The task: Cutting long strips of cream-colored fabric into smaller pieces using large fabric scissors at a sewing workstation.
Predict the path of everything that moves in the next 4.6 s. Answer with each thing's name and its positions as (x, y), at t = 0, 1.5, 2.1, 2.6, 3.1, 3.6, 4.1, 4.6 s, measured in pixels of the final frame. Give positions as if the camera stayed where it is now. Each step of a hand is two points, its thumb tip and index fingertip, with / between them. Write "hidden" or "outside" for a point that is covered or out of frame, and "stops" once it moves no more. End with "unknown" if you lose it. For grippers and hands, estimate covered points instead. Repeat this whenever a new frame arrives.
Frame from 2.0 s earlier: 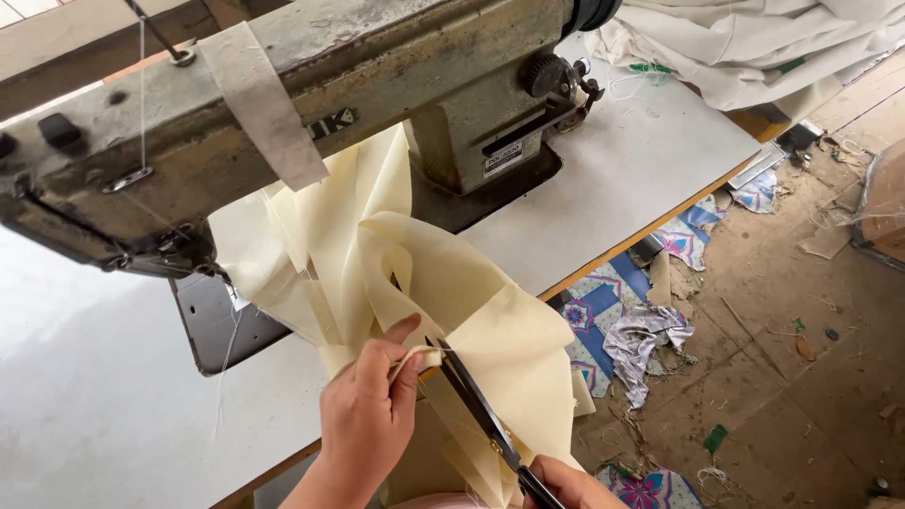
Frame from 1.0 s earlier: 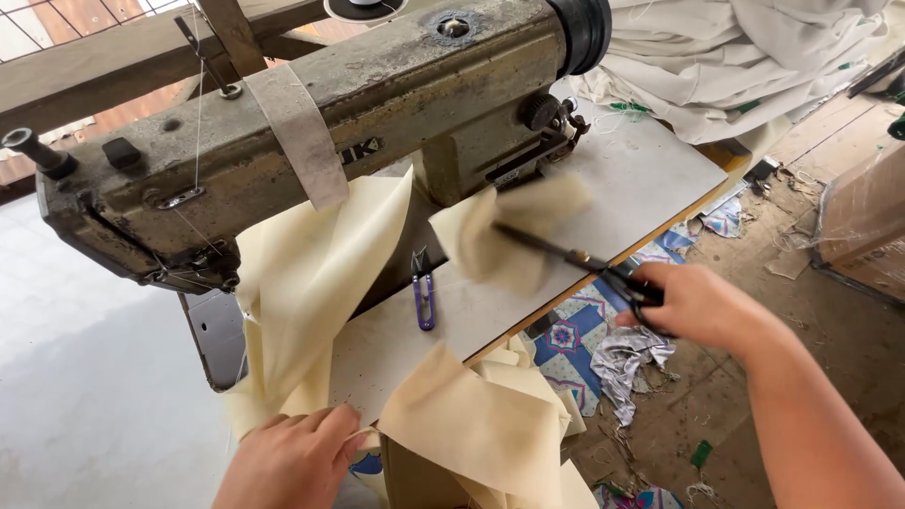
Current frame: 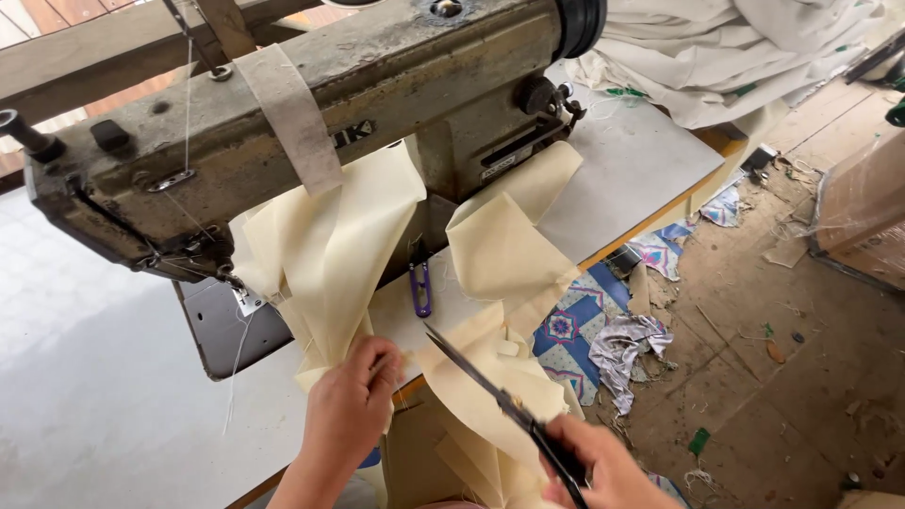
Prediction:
large black fabric scissors: (512, 407) (347, 422) (402, 388) (519, 436) (509, 416) (519, 402) (500, 312) (606, 345)
purple thread snips: (420, 281) (547, 188) (554, 173) stops
bunch of cream fabric strips: (371, 318) (367, 311) (381, 324) (411, 310) (409, 312) (388, 302) (385, 297) (396, 288)
single cream fabric strip: (512, 233) (552, 230) (566, 222) stops
left hand: (389, 362)/(391, 368) (361, 425)/(378, 404) (417, 400)/(425, 374) (400, 322)/(411, 300) (420, 359)/(420, 320) (425, 377)/(436, 356) (336, 325)/(366, 290) (382, 306)/(385, 308)
right hand: (532, 472)/(549, 457) (556, 198)/(538, 186) (455, 449)/(445, 392) (548, 504)/outside (587, 498)/(532, 505) (518, 499)/(506, 470) (445, 386)/(460, 374) (563, 403)/(564, 378)

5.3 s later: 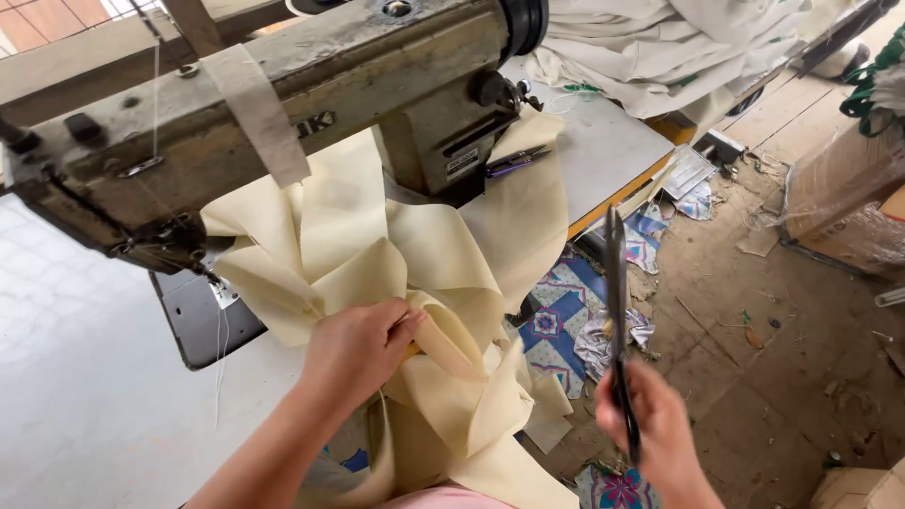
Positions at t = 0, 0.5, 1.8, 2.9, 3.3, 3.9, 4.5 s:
large black fabric scissors: (618, 339) (530, 426) (531, 388) (500, 421) (501, 401) (584, 363) (594, 360)
bunch of cream fabric strips: (389, 297) (434, 255) (406, 283) (424, 275) (417, 282) (417, 282) (419, 274)
left hand: (416, 316)/(386, 340) (437, 238)/(412, 270) (369, 326)/(376, 309) (439, 314)/(440, 318) (449, 347)/(453, 347) (531, 429)/(519, 446) (506, 405)/(505, 409)
right hand: (591, 399)/(602, 388) (560, 487)/(532, 474) (543, 465)/(535, 464) (560, 503)/(522, 505) (548, 488)/(523, 494) (516, 437)/(528, 405) (513, 421)/(531, 391)

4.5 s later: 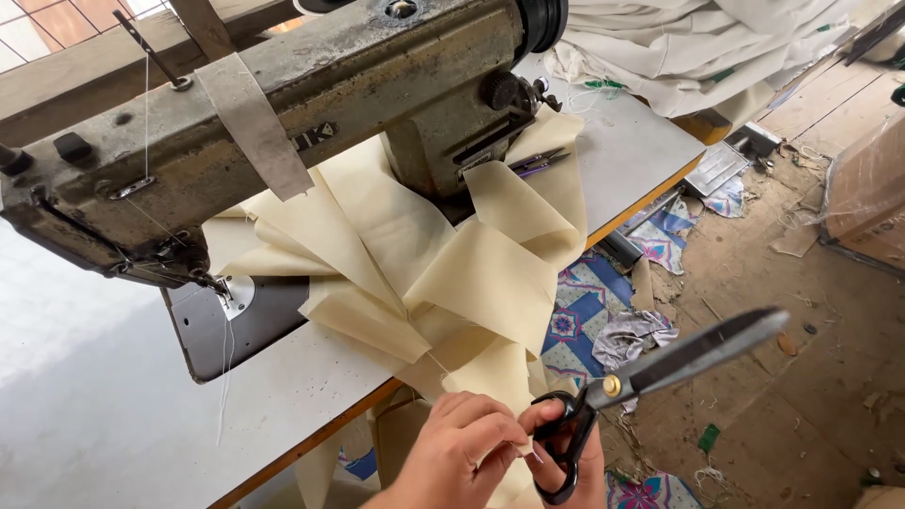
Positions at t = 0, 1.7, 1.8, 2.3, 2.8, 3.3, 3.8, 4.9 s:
large black fabric scissors: (617, 385) (570, 410) (570, 403) (632, 356) (524, 440) (537, 415) (534, 407) (590, 364)
bunch of cream fabric strips: (431, 290) (404, 317) (408, 318) (410, 306) (420, 302) (424, 308) (419, 303) (445, 324)
left hand: (520, 434)/(519, 439) (528, 492)/(525, 478) (525, 483)/(526, 481) (485, 384)/(492, 382) (489, 323)/(486, 329) (489, 373)/(485, 364) (454, 384)/(478, 368) (533, 244)/(614, 210)
right hand: (528, 446)/(548, 414) (528, 471)/(513, 455) (531, 477)/(526, 449) (598, 429)/(599, 409) outside/(525, 497) outside/(532, 489) (555, 503)/(531, 482) (515, 420)/(530, 412)

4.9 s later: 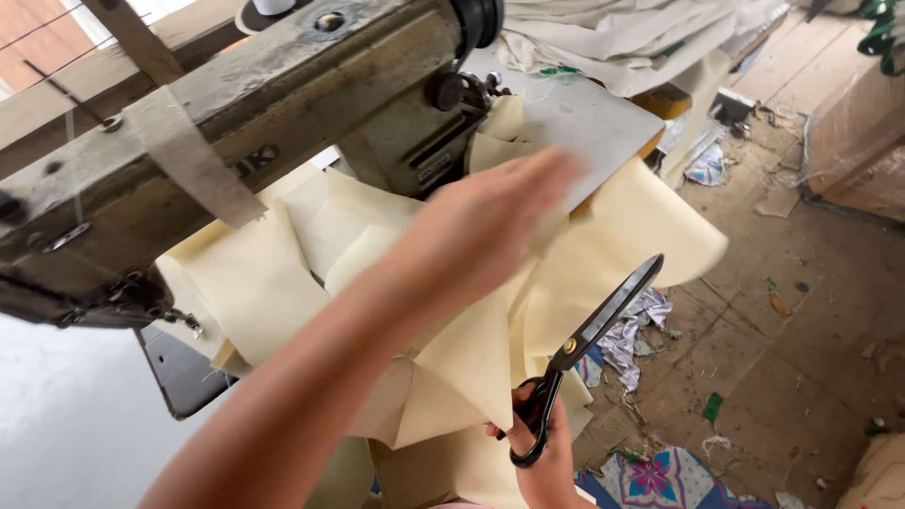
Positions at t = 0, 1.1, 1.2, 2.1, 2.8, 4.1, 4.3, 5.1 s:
large black fabric scissors: (573, 346) (473, 427) (468, 421) (548, 327) (470, 329) (582, 295) (577, 288) (487, 423)
bunch of cream fabric strips: (417, 325) (397, 312) (397, 312) (373, 325) (370, 326) (398, 318) (403, 313) (411, 297)
left hand: (486, 237)/(559, 194) (384, 315)/(406, 313) (384, 320)/(405, 319) (478, 428)/(476, 372) (430, 447)/(418, 446) (340, 504)/(355, 508) (378, 323)/(391, 302) (373, 298)/(358, 317)
right hand: (504, 411)/(519, 401) outside outside/(479, 493) (494, 408)/(508, 378) (440, 438)/(449, 401) (565, 385)/(560, 362) (563, 377)/(559, 354) (533, 492)/(510, 458)

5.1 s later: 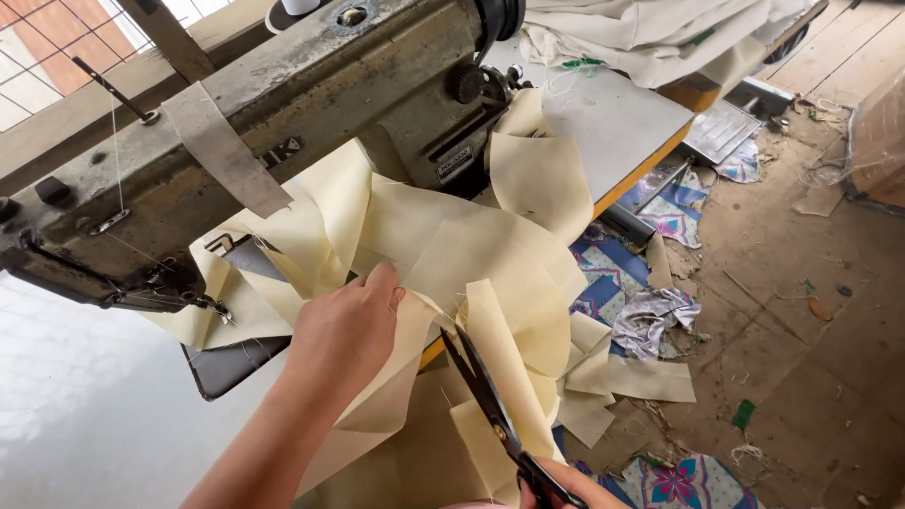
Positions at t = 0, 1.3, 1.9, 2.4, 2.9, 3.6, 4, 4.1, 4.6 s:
large black fabric scissors: (499, 424) (598, 321) (583, 347) (569, 373) (598, 317) (610, 307) (604, 314) (628, 380) (531, 405)
bunch of cream fabric strips: (424, 297) (412, 320) (393, 300) (380, 311) (418, 304) (415, 289) (412, 303) (409, 304) (431, 300)
left hand: (387, 297)/(372, 316) (448, 301)/(432, 310) (458, 314)/(438, 327) (512, 415)/(521, 414) (401, 361)/(421, 325) (406, 334)/(412, 314) (421, 309)/(414, 305) (464, 311)/(451, 310) (488, 318)/(478, 329)
right hand: (544, 496)/(522, 461) (571, 406)/(562, 385) unknown

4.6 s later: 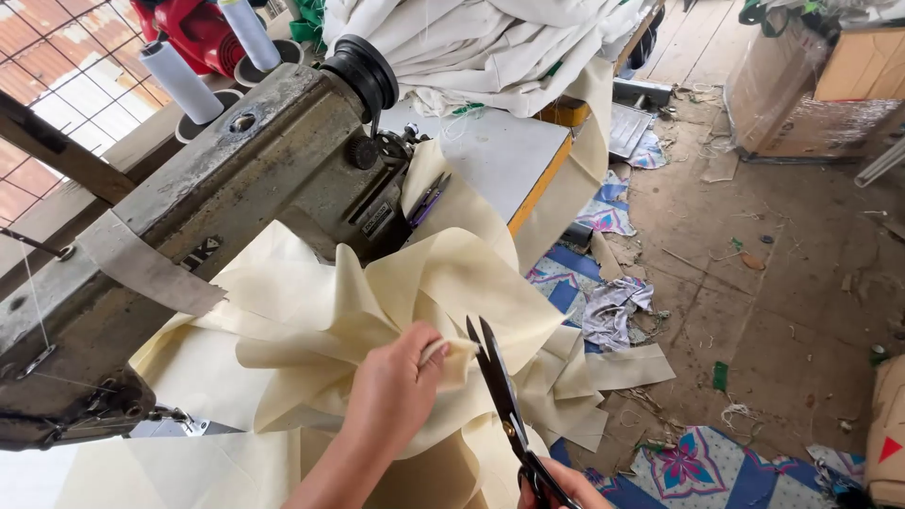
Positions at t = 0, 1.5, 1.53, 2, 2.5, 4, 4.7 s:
large black fabric scissors: (509, 421) (540, 317) (541, 317) (564, 301) (508, 435) (527, 306) (509, 298)
bunch of cream fabric strips: (382, 346) (375, 361) (375, 362) (385, 355) (370, 351) (346, 381) (355, 395)
left hand: (439, 348)/(432, 362) outside (384, 497)/(394, 479) (364, 364)/(361, 370) (426, 296)/(419, 304) (403, 425)/(402, 423) outside
right hand: (527, 487)/(513, 476) (513, 385)/(520, 373) (515, 385)/(521, 373) (555, 346)/(555, 350) (542, 499)/(524, 493) (484, 380)/(498, 370) (480, 376)/(487, 360)

